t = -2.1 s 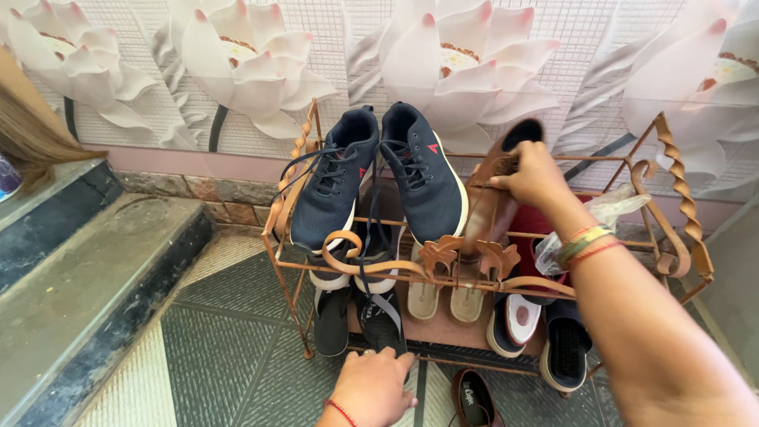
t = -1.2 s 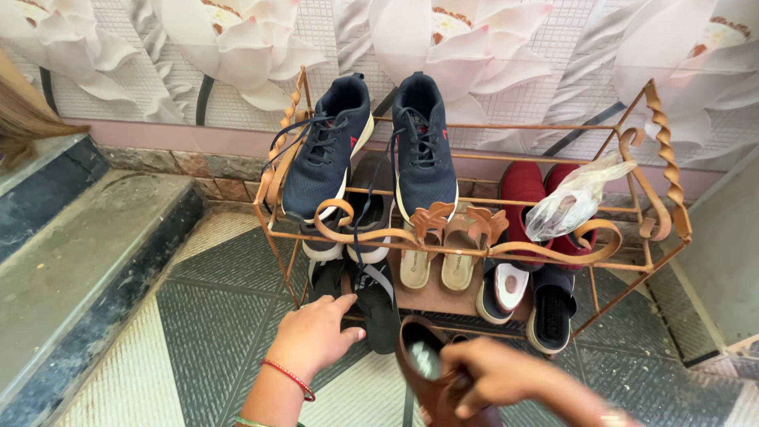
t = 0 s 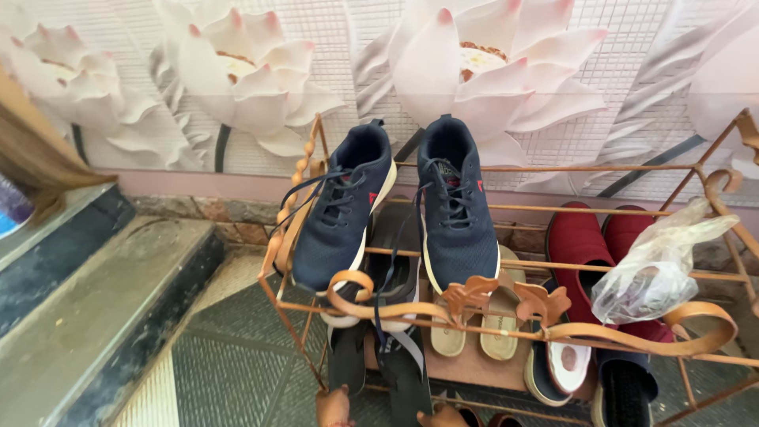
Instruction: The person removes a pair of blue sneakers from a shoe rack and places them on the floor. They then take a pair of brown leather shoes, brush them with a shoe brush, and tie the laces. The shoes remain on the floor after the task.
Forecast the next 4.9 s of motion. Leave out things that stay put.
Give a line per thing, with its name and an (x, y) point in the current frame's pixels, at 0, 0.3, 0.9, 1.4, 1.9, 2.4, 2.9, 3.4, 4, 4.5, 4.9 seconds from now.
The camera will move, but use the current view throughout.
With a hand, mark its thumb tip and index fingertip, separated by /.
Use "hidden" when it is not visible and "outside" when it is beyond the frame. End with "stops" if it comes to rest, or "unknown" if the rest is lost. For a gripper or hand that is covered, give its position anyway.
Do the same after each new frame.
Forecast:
brown leather lace-up shoe: (470, 418) (470, 418) (470, 418) (470, 418) (470, 418) (470, 418) (470, 418) (470, 418) outside outside outside
brown leather lace-up shoe: (505, 421) (505, 421) (505, 421) (505, 421) (505, 421) (505, 421) (505, 421) (505, 421) outside outside outside
navy blue lace-up sneaker: (342, 208) (342, 208) (342, 208) (348, 183) (342, 154) (294, 403) outside outside stops
navy blue lace-up sneaker: (457, 208) (457, 208) (457, 208) (449, 202) (487, 148) (439, 408) outside outside outside stops
black flip-flop: (345, 362) (350, 347) stops
black flip-flop: (403, 374) (401, 362) (399, 355) stops
left hand: (346, 387)/(323, 394) (347, 371)/(328, 357) (414, 402)/(403, 371) (361, 198)/(340, 151) (330, 184)/(323, 161) (274, 393)/(258, 363) outside outside outside outside outside
right hand: (413, 396)/(424, 393) (404, 378)/(409, 380) (439, 330)/(421, 332) (427, 228)/(441, 162) (481, 162)/(517, 134) (483, 388)/(477, 301) outside outside outside outside outside

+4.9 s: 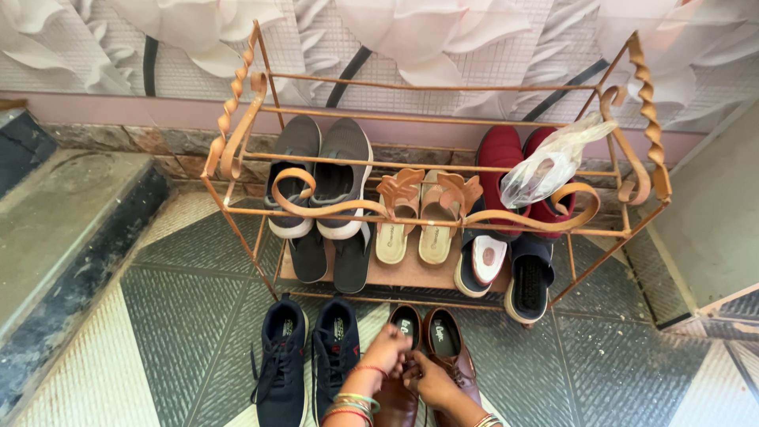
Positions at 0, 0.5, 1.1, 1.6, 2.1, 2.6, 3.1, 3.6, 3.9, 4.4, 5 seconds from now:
brown leather lace-up shoe: (400, 374) (396, 363) (391, 349) (396, 344) (397, 347) (398, 351) (399, 354) (406, 348) stops
left hand: (410, 339)/(402, 338) (341, 278)/(313, 259) (381, 353)/(388, 353) (390, 362)/(395, 363) (391, 361)/(392, 356) (390, 365)/(389, 353) (380, 348)/(382, 342) (315, 301)/(274, 310) (412, 322)/(401, 300) (452, 362)/(453, 362) (444, 331)/(442, 337)
right hand: (406, 383)/(405, 356) (400, 371)/(406, 352) (391, 408)/(392, 409) (402, 421)/(409, 414) (408, 368)/(407, 362) (403, 361)/(407, 358) (401, 376)/(403, 377) (480, 308)/(480, 302) (461, 373)/(463, 362) (465, 365)/(464, 357) (462, 369)/(461, 369)

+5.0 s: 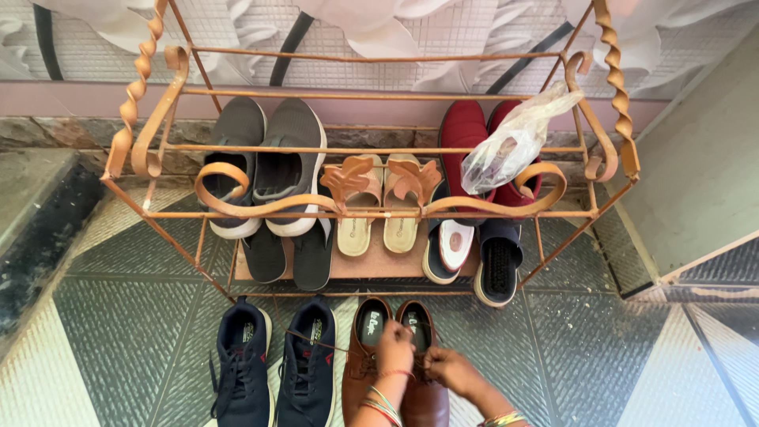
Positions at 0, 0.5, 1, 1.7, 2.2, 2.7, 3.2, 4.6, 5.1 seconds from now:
brown leather lace-up shoe: (364, 359) (364, 359) (364, 359) (364, 359) (364, 359) (364, 359) (364, 359) (364, 359) (377, 341)
left hand: (409, 327)/(407, 333) (332, 297)/(294, 294) (407, 371)/(420, 358) (409, 368)/(421, 357) (409, 364)/(416, 349) (398, 369)/(423, 348) (397, 372)/(423, 351) (390, 397)/(392, 389) (367, 367)/(374, 343)
right hand: (428, 366)/(427, 366) (488, 313)/(500, 304) (429, 360)/(427, 351) (433, 359)/(439, 349) (433, 360)/(438, 368) (437, 356)/(439, 366) (437, 360)/(440, 369) (430, 364)/(455, 374) (429, 377)/(427, 340)

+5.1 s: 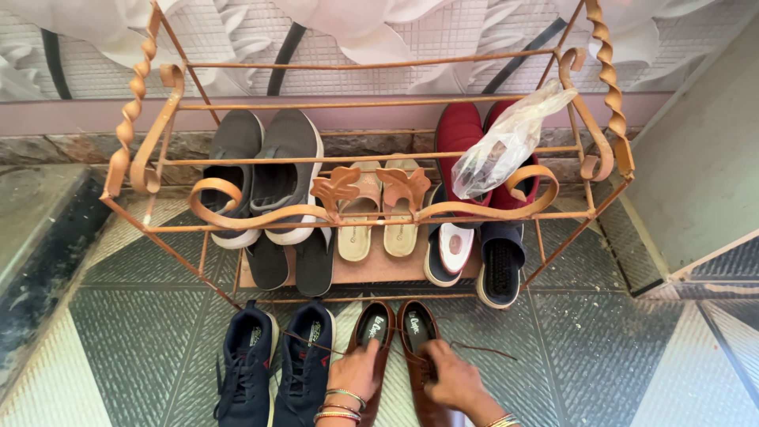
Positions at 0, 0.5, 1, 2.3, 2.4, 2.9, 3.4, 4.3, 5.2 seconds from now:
brown leather lace-up shoe: (370, 352) (362, 364) (344, 336) (347, 344) (347, 340) (348, 335) (351, 334) (352, 343) (352, 343)
brown leather lace-up shoe: (425, 359) (425, 365) (407, 342) (408, 344) (407, 342) (408, 335) (408, 335) (409, 345) (410, 345)
navy slip-on shoe with white brush: (448, 251) (448, 251) (448, 251) (449, 284) (450, 284) (449, 253) (452, 252) (454, 263) (454, 263)
left hand: (367, 377)/(374, 353) (363, 391)/(371, 364) (354, 352)/(358, 332) (391, 374)/(395, 333) (392, 376)/(395, 333) (390, 376)/(394, 333) (392, 378)/(386, 328) (367, 364)/(350, 380) (385, 364)/(398, 339)
right hand: (428, 387)/(426, 349) (427, 401)/(433, 379) (405, 361)/(411, 346) (440, 329)/(452, 327) (444, 321)/(460, 318) (454, 286)/(466, 276) (455, 290)/(465, 277) (449, 340)/(446, 332) (436, 358)/(435, 356)

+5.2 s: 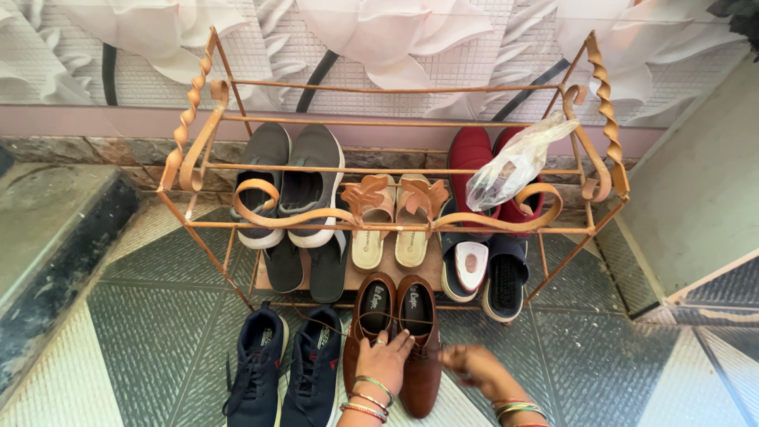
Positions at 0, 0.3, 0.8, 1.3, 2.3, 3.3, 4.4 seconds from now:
left hand: (397, 357)/(410, 335) (396, 356)/(410, 336) (392, 357)/(406, 341) (393, 365)/(404, 344) (395, 376)/(412, 331) (395, 376)/(408, 329) (392, 420)/(379, 401)
right hand: (444, 356)/(444, 354) (455, 343)/(448, 353) (507, 322)/(504, 328) (440, 358)/(440, 349) (431, 359)/(434, 349) (467, 318)/(456, 335) (441, 359)/(440, 351)

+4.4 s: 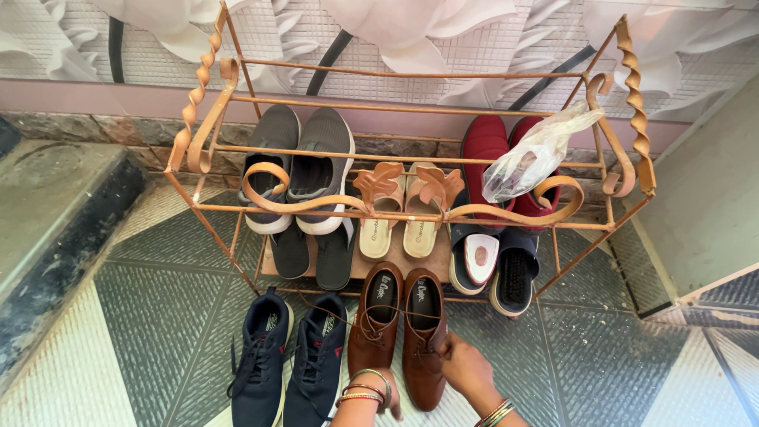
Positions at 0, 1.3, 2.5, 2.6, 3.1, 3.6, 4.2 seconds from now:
left hand: (394, 416)/(381, 396) (407, 382)/(426, 370) (406, 356)/(426, 346) (406, 356)/(426, 346) (402, 354)/(424, 342) (386, 358)/(411, 338) (382, 358)/(406, 340)
right hand: (445, 356)/(444, 349) (490, 319)/(477, 329) (436, 364)/(434, 372) (435, 358)/(438, 369) (433, 363)/(436, 369) (442, 360)/(445, 371) (447, 366)/(457, 369)

